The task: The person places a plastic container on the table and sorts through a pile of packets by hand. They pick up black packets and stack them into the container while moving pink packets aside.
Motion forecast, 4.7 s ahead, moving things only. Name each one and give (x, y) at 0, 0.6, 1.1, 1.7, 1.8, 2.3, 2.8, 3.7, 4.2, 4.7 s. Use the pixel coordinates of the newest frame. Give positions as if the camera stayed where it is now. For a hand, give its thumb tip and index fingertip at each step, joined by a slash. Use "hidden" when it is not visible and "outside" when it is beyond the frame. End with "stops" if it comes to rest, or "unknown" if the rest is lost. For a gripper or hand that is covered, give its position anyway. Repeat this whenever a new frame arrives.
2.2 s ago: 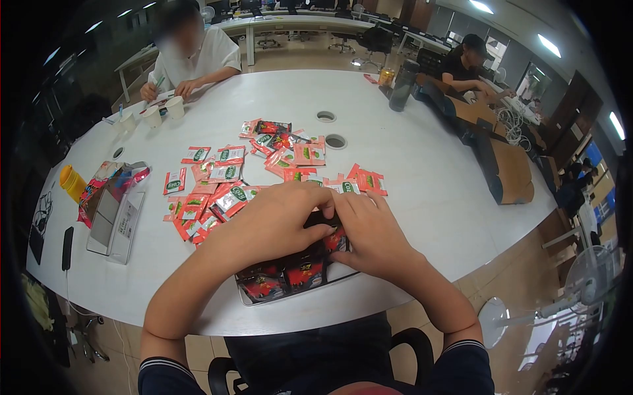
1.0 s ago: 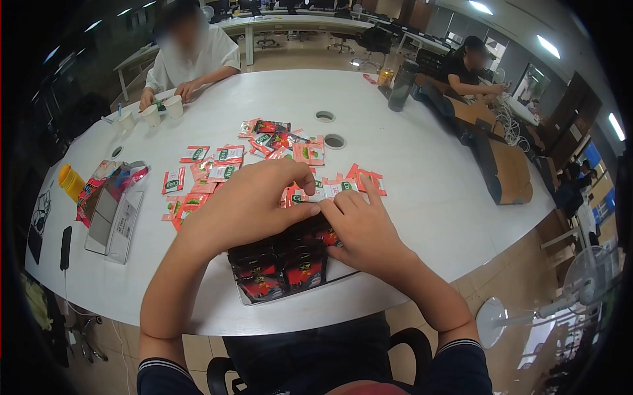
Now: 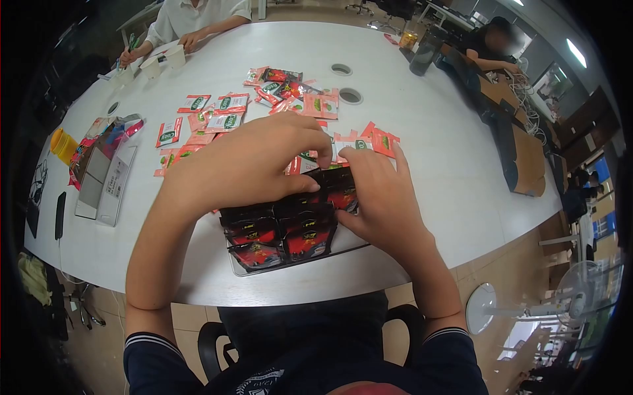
left hand: (310, 188)/(317, 162) (311, 196)/(304, 187) (316, 199)/(308, 188) (301, 185)/(302, 172) (297, 186)/(297, 174) (294, 187)/(291, 179) (295, 193)/(287, 186) (295, 189)/(291, 182) (291, 187)/(288, 182) (229, 95)/(226, 88)
right hand: (344, 210)/(345, 157) (343, 209)/(351, 151) (343, 209)/(351, 150) (342, 209)/(352, 150) (343, 208)/(351, 150) (343, 209)/(351, 151) (339, 210)/(351, 152) (344, 211)/(351, 150) (337, 213)/(350, 151) (377, 163)/(387, 130)

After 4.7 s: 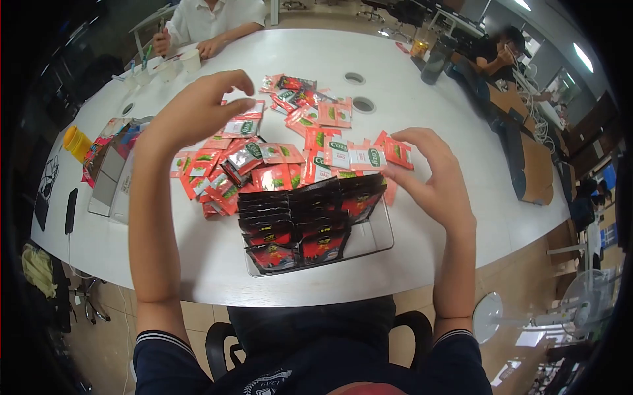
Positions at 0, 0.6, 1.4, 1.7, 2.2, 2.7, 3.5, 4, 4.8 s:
black and red coffee packet: (288, 98) (291, 95) (398, 117) (374, 202) (376, 191) (377, 185) (362, 202) (361, 208) (361, 217)
left hand: (248, 102)/(246, 96) (223, 113)/(222, 112) stops
right hand: (390, 172)/(399, 140) (310, 96)/(296, 86) (445, 86)/(437, 79) (424, 178)/(418, 170) (422, 170)/(416, 164) (421, 168)/(415, 161) (393, 189)/(390, 183) (384, 202)/(383, 196) (360, 226)/(343, 164)

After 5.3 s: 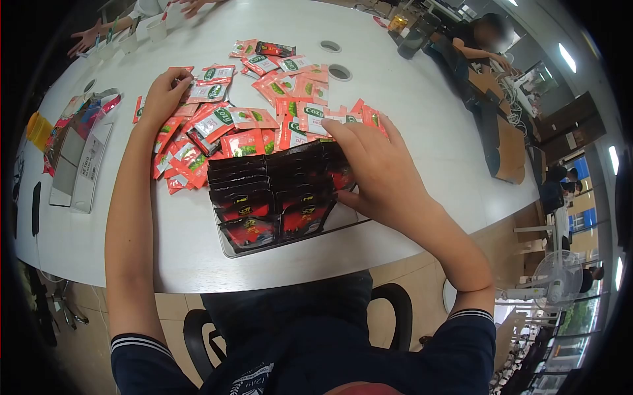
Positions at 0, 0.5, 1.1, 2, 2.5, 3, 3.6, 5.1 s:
black and red coffee packet: (275, 49) (275, 49) (275, 49) (281, 47) (373, 53) (374, 164) (379, 152) (345, 181)
left hand: (189, 81)/(188, 79) (189, 80)/(189, 80) (189, 80)/(189, 79) (269, 48)/(252, 49) (332, 34)/(315, 19) (375, 155)/(373, 137) (385, 142)/(385, 122) (299, 154)/(297, 132)
right hand: (338, 191)/(326, 123) (340, 193)/(328, 125) (340, 193)/(330, 128) (337, 193)/(334, 120) (336, 190)/(338, 121) (351, 173)/(344, 118) (406, 186)/(405, 103) (342, 192)/(326, 132)

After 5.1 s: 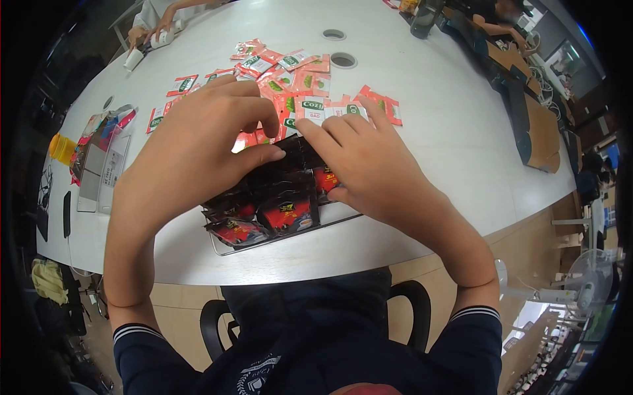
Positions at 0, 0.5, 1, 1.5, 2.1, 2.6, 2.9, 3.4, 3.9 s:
black and red coffee packet: (202, 147) (202, 147) (202, 147) (179, 114) (182, 52) (340, 167) (337, 183) (328, 172) (331, 179)
pink Cozy tea packet: (212, 128) (212, 128) (212, 128) (190, 92) hidden hidden hidden hidden hidden
left hand: (267, 154)/(260, 134) (206, 121)/(206, 92) (200, 136)/(202, 105) (178, 119)/(173, 111) (148, 40)/(173, 24) (257, 112)/(259, 90) (242, 110)/(248, 91) (276, 139)/(281, 105) (281, 123)/(290, 82)
right hand: (337, 188)/(307, 127) (333, 194)/(302, 124) (358, 175)/(347, 93) (373, 131)/(371, 87) (253, 126)/(254, 42) (364, 179)/(353, 154) (349, 192)/(339, 146) (341, 184)/(312, 110) (340, 190)/(307, 119)

